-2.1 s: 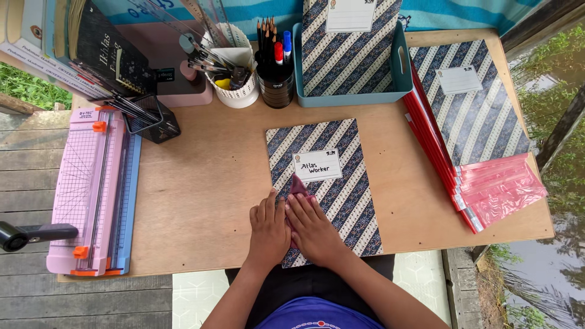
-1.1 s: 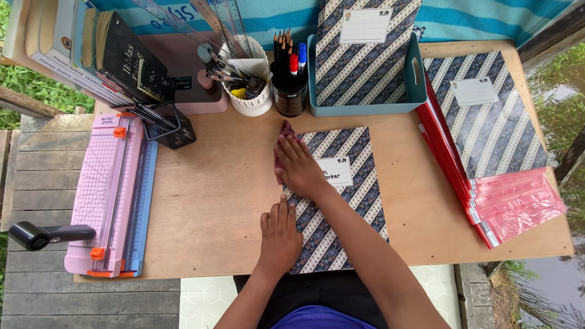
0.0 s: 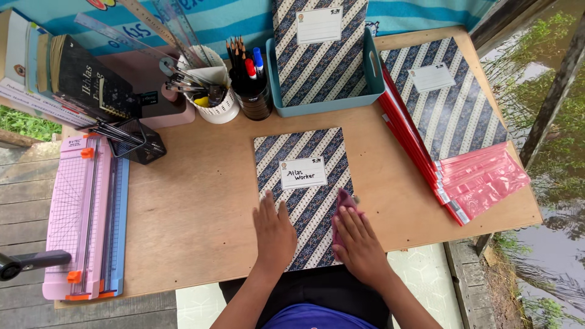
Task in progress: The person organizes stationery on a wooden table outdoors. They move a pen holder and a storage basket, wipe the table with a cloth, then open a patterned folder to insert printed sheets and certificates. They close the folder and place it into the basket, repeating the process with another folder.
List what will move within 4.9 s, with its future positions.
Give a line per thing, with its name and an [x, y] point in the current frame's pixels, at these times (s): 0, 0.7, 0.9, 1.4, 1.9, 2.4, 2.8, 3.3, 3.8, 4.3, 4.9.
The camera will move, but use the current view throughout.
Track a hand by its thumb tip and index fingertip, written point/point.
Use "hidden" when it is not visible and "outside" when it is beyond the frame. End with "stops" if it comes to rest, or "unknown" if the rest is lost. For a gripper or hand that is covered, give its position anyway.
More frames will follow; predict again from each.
striped batik folder labeled Atlas Worker: [306, 198] [319, 202] [308, 203] [264, 211] stops
maroon cloth: [344, 208] [422, 201] [414, 214] stops
colorful certificate: hidden [312, 210] [312, 210] [312, 210] [312, 210] [312, 210] [321, 208] [307, 212] [230, 194] [330, 205] [350, 194]
left hand: [289, 223]/[280, 200] [313, 254]/[313, 251] [272, 266]/[273, 264] [202, 286]/[206, 282] [251, 286]/[256, 296] [294, 239]/[277, 222] [312, 236]/[308, 231] [284, 232]/[283, 241] [206, 220]/[213, 215] [284, 223]/[289, 221] [289, 227]/[272, 211]
right hand: [335, 245]/[338, 216] [379, 220]/[390, 199] [354, 229]/[359, 205] [345, 235]/[347, 210] [345, 234]/[346, 210] [343, 232]/[346, 209] [344, 232]/[345, 208] [339, 232]/[343, 208] [342, 228]/[346, 203] [363, 215]/[358, 204] [375, 216]/[372, 208]

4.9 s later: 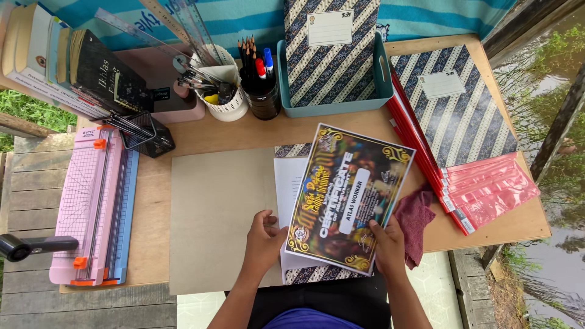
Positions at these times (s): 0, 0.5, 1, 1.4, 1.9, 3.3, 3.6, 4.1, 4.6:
colorful certificate: [349, 199] [352, 199] [295, 214] [275, 218] [311, 207] [283, 191] [273, 180] [269, 203] [255, 207]
white printed sheet: [289, 196] [276, 208] [236, 218] [260, 163] [301, 194] hidden hidden hidden hidden
left hand: [286, 229]/[271, 213] [255, 214]/[255, 217] [238, 219]/[248, 217] [259, 233]/[263, 228] [269, 214]/[270, 206] [254, 220]/[259, 214] [252, 223]/[258, 222] [242, 231]/[246, 236] [227, 240]/[232, 244]
right hand: [373, 222]/[370, 214] [377, 221]/[375, 211] [329, 218]/[325, 208] [322, 219]/[322, 207] [350, 209]/[350, 199] [331, 218]/[325, 208] [327, 221]/[323, 216] [323, 252]/[327, 227] [329, 288]/[318, 260]

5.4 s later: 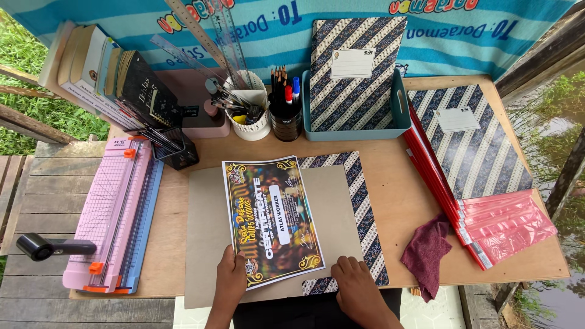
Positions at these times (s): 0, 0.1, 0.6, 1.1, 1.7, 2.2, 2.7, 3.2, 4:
striped batik folder labeled Atlas Worker: [336, 219] [336, 219] [336, 219] [265, 229] [266, 225] [278, 224] [279, 216] stops
colorful certificate: [272, 221] [271, 221] [294, 227] [309, 223] [311, 222] [317, 218] stops
left hand: [241, 253]/[247, 254] [239, 253]/[244, 254] [264, 256]/[267, 257] [283, 258]/[278, 265] [285, 258]/[282, 264] [302, 257]/[294, 261] [297, 255]/[287, 234] [295, 265]/[285, 234] [303, 243]/[295, 218]
right hand: [344, 290]/[335, 275] [344, 290]/[335, 275] [342, 290]/[334, 277] [346, 270]/[355, 252] [367, 255]/[379, 239] [375, 252]/[377, 238] [379, 252]/[380, 239] [366, 259]/[374, 239] [309, 243]/[318, 214]

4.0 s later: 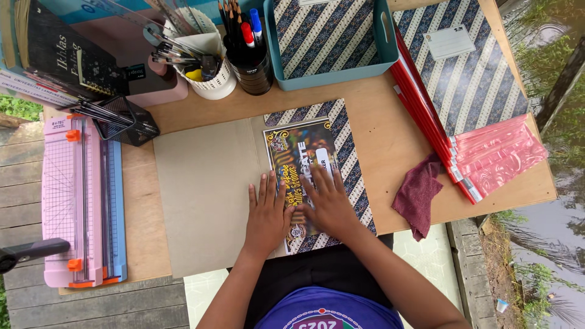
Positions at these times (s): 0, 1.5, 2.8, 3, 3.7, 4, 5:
striped batik folder labeled Atlas Worker: [251, 178] [251, 178] [251, 178] [251, 178] [251, 178] [251, 178] [308, 196]
maroon cloth: [418, 193] [418, 193] [418, 193] [418, 193] [381, 187] [365, 214] [404, 203]
left hand: [292, 207]/[281, 182] [208, 239]/[181, 222] [322, 255]/[323, 226] [312, 240]/[315, 216] [304, 232]/[289, 202] [304, 232]/[289, 202] [269, 219]/[265, 203]
right hand: [299, 206]/[305, 175] [316, 209]/[327, 179] [383, 193]/[387, 173] [382, 202]/[396, 180] [362, 208]/[362, 197] [346, 216]/[340, 205] [348, 219]/[354, 198]

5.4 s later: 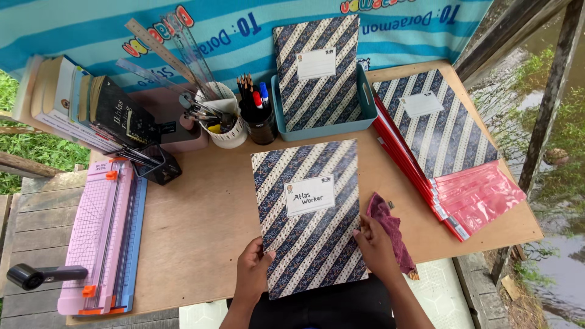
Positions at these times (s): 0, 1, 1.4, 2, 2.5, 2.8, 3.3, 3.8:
striped batik folder labeled Atlas Worker: [311, 219] [336, 54] [322, 62] [317, 84] stops
striped batik folder with blank label: [432, 124] [432, 124] [432, 124] [432, 124] [432, 124] [435, 123] [429, 155] [375, 215]
left hand: [274, 252]/[273, 236] [291, 105]/[278, 77] [297, 117]/[282, 96] [312, 153]/[305, 133] [310, 224]/[310, 210] [300, 243]/[302, 231] [304, 244]/[308, 235] [306, 234]/[316, 230]
right hand: [354, 231]/[359, 217] [378, 91]/[380, 73] [361, 94]/[365, 79] [347, 139]/[358, 116] [398, 189]/[419, 168] [406, 183]/[418, 164] [395, 199]/[396, 195] [319, 258]/[324, 250]

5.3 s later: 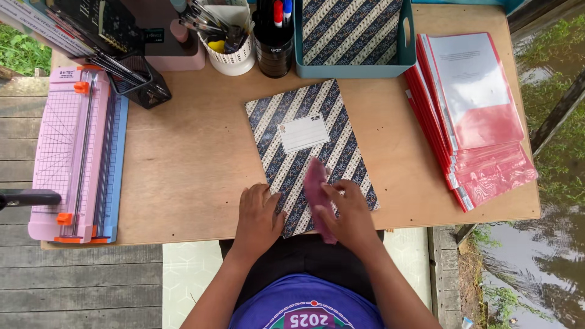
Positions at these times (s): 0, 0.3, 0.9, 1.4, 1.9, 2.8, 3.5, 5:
maroon cloth: [318, 194] [297, 180] [329, 143] [311, 115] [265, 120] [334, 141] [388, 172] [409, 205]
striped batik folder with blank label: [312, 155] [312, 155] [312, 155] [312, 155] [312, 155] [312, 155] [312, 155] [315, 181]
left hand: [284, 214]/[278, 193] [286, 215]/[278, 185] [289, 219]/[278, 187] [285, 227]/[275, 188] [283, 208]/[265, 161] [282, 206]/[264, 166] [280, 205]/[264, 167] [308, 255]/[307, 196]
right hand: [320, 208]/[325, 184] [281, 229]/[283, 195] [305, 186]/[316, 153] [292, 151]/[301, 123] [256, 160]/[255, 133] [309, 184]/[321, 150] [360, 204]/[376, 177] [352, 229]/[330, 198]

